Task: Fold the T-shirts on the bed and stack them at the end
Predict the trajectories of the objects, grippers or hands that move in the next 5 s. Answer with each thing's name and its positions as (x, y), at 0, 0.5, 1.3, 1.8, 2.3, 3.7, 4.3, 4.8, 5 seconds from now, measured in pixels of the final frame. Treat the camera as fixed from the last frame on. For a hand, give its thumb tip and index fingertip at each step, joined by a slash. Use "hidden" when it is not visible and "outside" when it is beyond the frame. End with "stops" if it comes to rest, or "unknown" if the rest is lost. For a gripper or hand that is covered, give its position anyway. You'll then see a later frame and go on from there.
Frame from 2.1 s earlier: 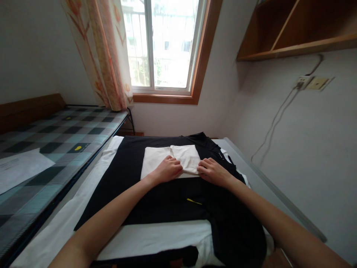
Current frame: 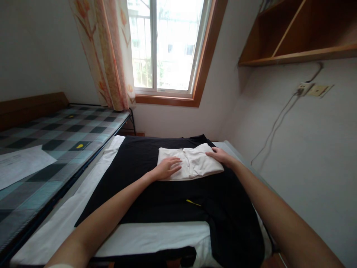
folded white T-shirt: (190, 162) (172, 162) (172, 163) (172, 163) (185, 165) stops
left hand: (182, 167)/(183, 162) (167, 153)/(162, 147) (160, 154)/(163, 149) (161, 152)/(161, 149) (169, 169)/(170, 159) (172, 152)/(169, 155) (171, 152)/(168, 154) (172, 154)/(170, 152) (174, 161)/(172, 152)
right hand: (205, 153)/(206, 152) (176, 159)/(175, 154) (183, 160)/(183, 156) (180, 170)/(183, 167) (198, 155)/(200, 151) (197, 152)/(198, 155) (196, 154)/(199, 154) (198, 153)/(198, 153) (196, 154)/(196, 153)

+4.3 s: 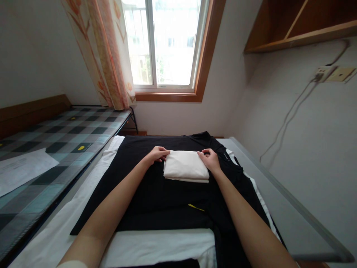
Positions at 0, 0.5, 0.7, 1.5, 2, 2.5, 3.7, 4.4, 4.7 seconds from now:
left hand: (171, 152)/(168, 153) (172, 154)/(170, 152) (174, 161)/(173, 151) (169, 150)/(168, 148) (169, 150)/(168, 155) (169, 149)/(168, 152) (185, 160)/(185, 150) (183, 161)/(174, 151) (189, 168)/(190, 159)
right hand: (198, 153)/(201, 152) (200, 152)/(200, 152) (199, 153)/(198, 152) (202, 153)/(199, 152) (201, 153)/(198, 152) (203, 153)/(200, 151) (188, 155)/(187, 149) (190, 157)/(193, 152) (194, 155)/(194, 152)

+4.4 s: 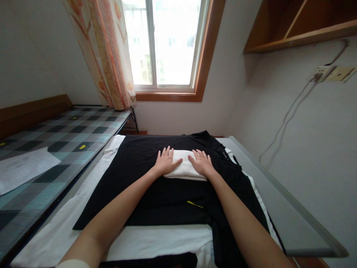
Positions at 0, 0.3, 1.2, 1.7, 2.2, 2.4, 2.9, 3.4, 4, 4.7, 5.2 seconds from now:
folded white T-shirt: (185, 164) (186, 165) (186, 161) (186, 161) (187, 163) (187, 163) (224, 158) (242, 129) (242, 146) (244, 145) (245, 146)
left hand: (182, 160)/(174, 150) (188, 166)/(189, 158) (190, 169)/(188, 170) (191, 174)/(191, 174) (188, 164)/(187, 153) (185, 164)/(184, 152) (176, 156)/(174, 151) (175, 157)/(174, 151) (175, 157)/(174, 151) (175, 157)/(173, 151) (171, 160)/(170, 151)
right hand: (189, 156)/(193, 151) (193, 154)/(193, 151) (203, 148)/(203, 158) (196, 151)/(194, 156) (194, 163)/(195, 152) (195, 163)/(195, 153) (236, 149)/(229, 143) (246, 137)/(253, 131) (250, 148)/(258, 143) (230, 149)/(229, 145) (228, 146)/(226, 146)

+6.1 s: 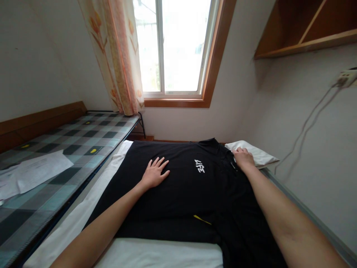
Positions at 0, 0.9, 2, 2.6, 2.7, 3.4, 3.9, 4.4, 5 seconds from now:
large white T-shirt: (166, 254) (166, 254) (166, 254) (166, 254) (166, 254) (166, 254) (166, 254) (166, 254) (153, 256)
right hand: (236, 153)/(232, 153) (211, 157)/(217, 154) (211, 159)/(217, 155) (199, 164)/(200, 158) (200, 164)/(200, 158) unknown

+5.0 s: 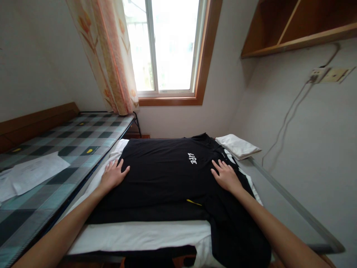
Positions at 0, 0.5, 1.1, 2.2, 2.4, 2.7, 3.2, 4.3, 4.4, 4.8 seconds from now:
black T-shirt with LIFE print: (173, 181) (173, 179) (171, 168) stops
large white T-shirt: (152, 234) (152, 228) (153, 199) (156, 196) stops
left hand: (129, 168)/(122, 160) (128, 165)/(121, 158) (129, 156)/(123, 151) (134, 159)/(134, 153) (134, 159)/(134, 153) (135, 159)/(134, 153) (134, 159)/(133, 154) (197, 175)/(192, 153) (192, 167)/(182, 148) (188, 168)/(191, 156)
right hand: (212, 170)/(213, 161) (210, 166)/(210, 158) (202, 156)/(203, 149) (223, 156)/(226, 155) (223, 156)/(225, 155) (225, 151)/(225, 149) (221, 158)/(224, 147) (216, 151)/(207, 148) (217, 149)/(209, 146) (207, 159)/(204, 155)

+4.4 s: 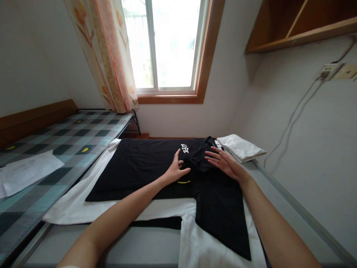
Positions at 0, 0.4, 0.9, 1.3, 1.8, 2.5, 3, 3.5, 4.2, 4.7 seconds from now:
left hand: (191, 170)/(181, 149) (186, 171)/(190, 158) (182, 169)/(188, 158) (191, 171)/(192, 169) (190, 174)/(192, 170) (189, 175)/(193, 170) (190, 174)/(192, 170) (195, 184)/(190, 181) (188, 173)/(189, 166) (188, 176)/(189, 165)
right hand: (218, 151)/(210, 147) (207, 161)/(203, 157) (210, 158)/(210, 159) (211, 160)/(213, 162) (204, 161)/(201, 155) (202, 162)/(198, 160) (204, 160)/(203, 156) (218, 163)/(224, 168) (218, 160)/(223, 166) (215, 161)/(220, 168)

